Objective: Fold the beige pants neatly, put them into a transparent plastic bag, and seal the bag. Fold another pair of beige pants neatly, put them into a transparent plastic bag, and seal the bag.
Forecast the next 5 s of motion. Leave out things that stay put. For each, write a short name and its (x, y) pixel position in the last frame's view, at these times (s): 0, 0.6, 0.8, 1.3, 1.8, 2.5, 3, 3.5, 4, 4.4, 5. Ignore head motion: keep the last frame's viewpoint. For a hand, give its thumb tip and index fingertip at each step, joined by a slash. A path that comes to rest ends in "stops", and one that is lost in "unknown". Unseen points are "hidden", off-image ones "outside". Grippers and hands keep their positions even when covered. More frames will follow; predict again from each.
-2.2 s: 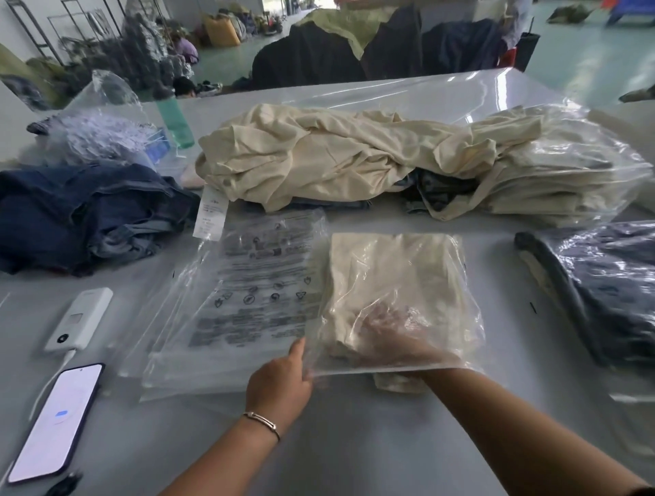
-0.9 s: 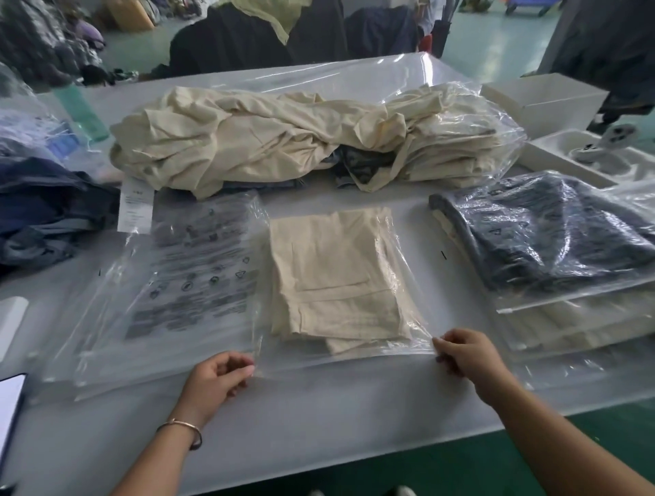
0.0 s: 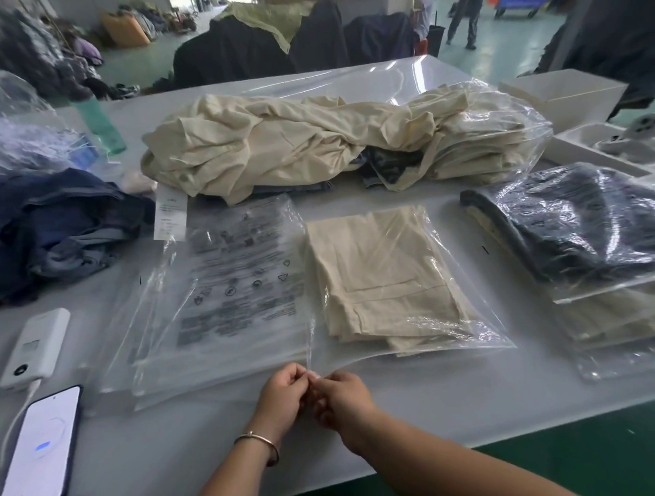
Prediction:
folded beige pants: (384, 278) (384, 278) (384, 278) (396, 273) (591, 161) outside outside stops
transparent zip plastic bag: (391, 291) (407, 283) (418, 280) (584, 206) hidden outside outside stops
loose beige pants: (266, 138) (266, 138) (266, 138) (266, 138) (266, 138) (266, 138) (266, 138) (266, 138) (272, 121) (296, 138) (348, 175)
left hand: (311, 375)/(312, 384) (301, 367)/(297, 382) (299, 361)/(296, 377) (336, 275)/(330, 314) (444, 201)/(458, 202) (562, 245)/(557, 246) (340, 227)/(349, 227) (261, 191)/(268, 190) (211, 125)/(239, 144) unknown
right hand: (309, 379)/(312, 388) (491, 344)/(495, 351) (499, 343)/(502, 349) (441, 297)/(468, 309) (553, 186)/(561, 175) outside (400, 209)/(389, 193) (277, 125)/(264, 85) (237, 130)/(249, 131) unknown

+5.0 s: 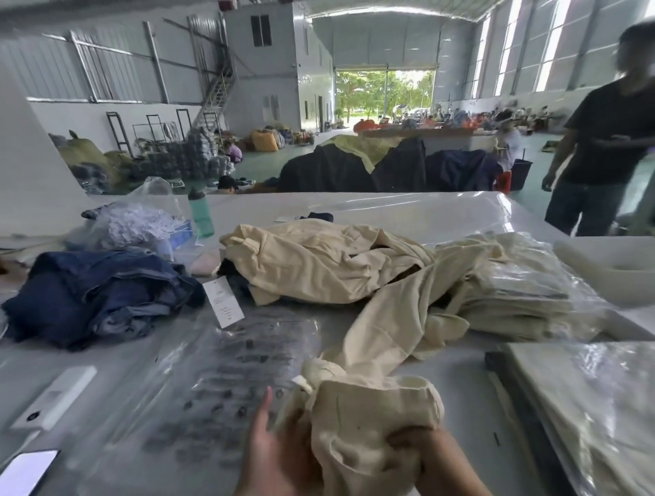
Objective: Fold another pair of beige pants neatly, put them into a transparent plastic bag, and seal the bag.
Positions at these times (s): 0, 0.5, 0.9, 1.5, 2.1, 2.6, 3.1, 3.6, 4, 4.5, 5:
loose beige pants: (330, 320) (364, 408) (409, 425) (346, 352) (337, 393) (338, 385) (343, 330) (324, 407) (332, 379) (374, 238) (376, 255)

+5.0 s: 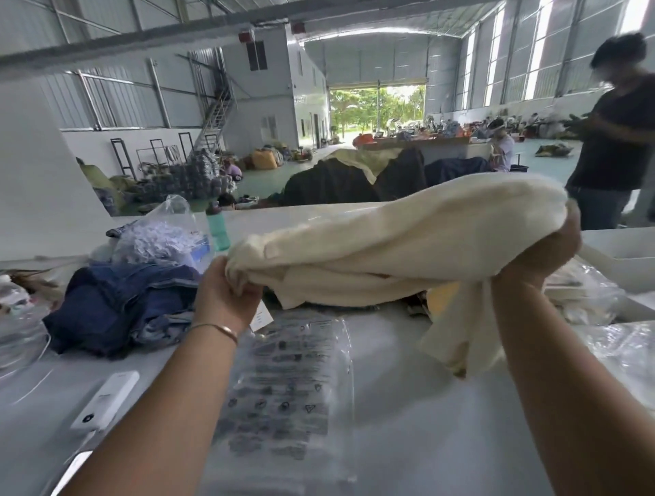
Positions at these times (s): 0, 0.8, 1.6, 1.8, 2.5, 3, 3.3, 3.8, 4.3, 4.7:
loose beige pants: (420, 240) (386, 402) (354, 402) (352, 405) (343, 410) (345, 408) (357, 408) (349, 409) (340, 402) (331, 400)
left hand: (244, 261)/(233, 266) (223, 390)/(223, 377) (184, 392)/(176, 401) (179, 414)/(172, 428) (282, 430)/(282, 407) (239, 433)/(242, 432) (345, 401)/(348, 390) (450, 434)/(451, 388) (434, 443)/(424, 381) (475, 436)/(481, 393)
right hand: (519, 218)/(511, 223) (386, 423)/(380, 412) (404, 378)/(399, 379) (407, 377)/(405, 380) (415, 416)/(404, 396) (411, 392)/(401, 372) (473, 384)/(497, 355) (490, 419)/(487, 401) (507, 343)/(505, 326) (483, 416)/(482, 416)

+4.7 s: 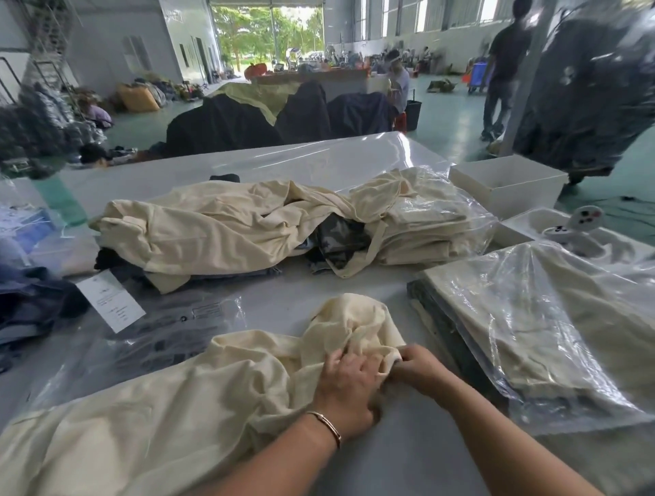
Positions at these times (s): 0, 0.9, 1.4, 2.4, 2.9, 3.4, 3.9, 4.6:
loose beige pants: (215, 409) (238, 390) (306, 388) (403, 356) (413, 375) (399, 398) (432, 382) (439, 379)
left hand: (376, 401)/(381, 354) (321, 330)/(324, 361) (303, 269)/(290, 256) (413, 154)/(418, 143) (515, 343)/(521, 328) (378, 246)/(397, 248) (441, 233)/(430, 260) (565, 359)/(556, 345)
right hand: (383, 377)/(382, 377) (403, 364)/(393, 314) (421, 421)/(399, 329) (597, 253)/(600, 246) (595, 355)/(564, 308) (545, 261)/(532, 262) (580, 306)/(568, 290) (578, 303)/(595, 319)

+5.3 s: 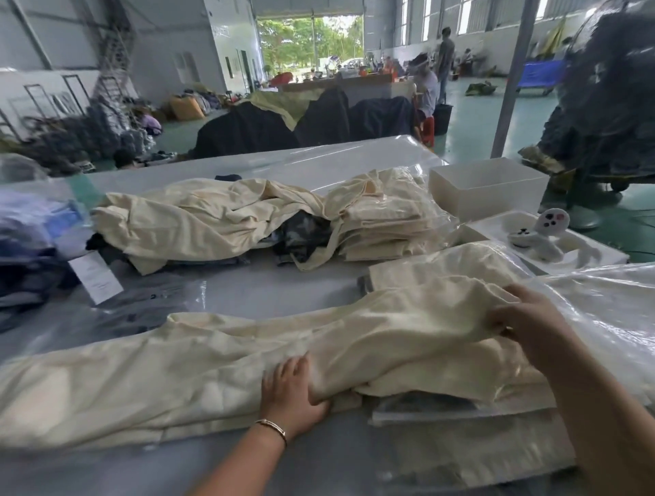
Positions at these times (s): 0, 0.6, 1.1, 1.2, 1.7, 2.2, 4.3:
loose beige pants: (276, 363) (244, 368) (259, 359) (265, 351) (274, 343) (271, 359) (256, 387)
left hand: (330, 398)/(308, 348) (291, 359)/(286, 359) (240, 273)/(246, 249) (269, 331)/(292, 306) (273, 376)/(278, 366) (254, 397)/(250, 396) (191, 325)/(206, 317)
right hand: (488, 324)/(477, 303) (462, 320)/(468, 312) (460, 234)/(458, 224) (475, 263)/(475, 264) (466, 286)/(458, 283) (508, 353)/(507, 361) (457, 282)/(505, 281)

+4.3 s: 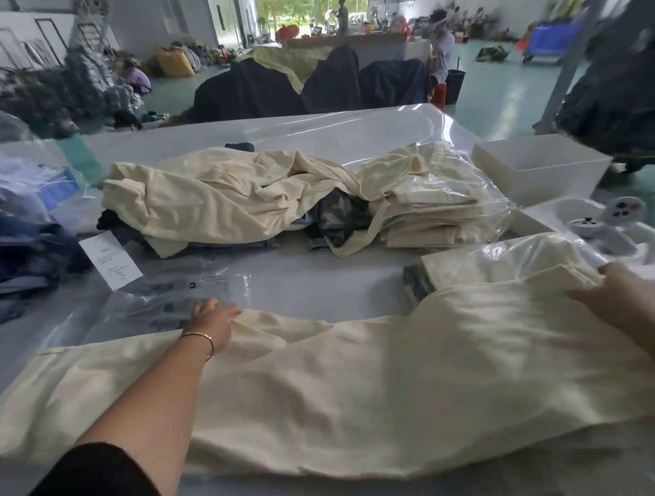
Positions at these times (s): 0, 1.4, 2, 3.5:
loose beige pants: (312, 394) (298, 344) (309, 339) (320, 363)
left hand: (226, 320)/(240, 310) (184, 301)/(176, 313) (242, 299)/(227, 290) (238, 422)/(225, 408)
right hand: (544, 284)/(597, 283) (536, 269)/(546, 275) (518, 275)/(526, 277) (539, 262)/(528, 257)

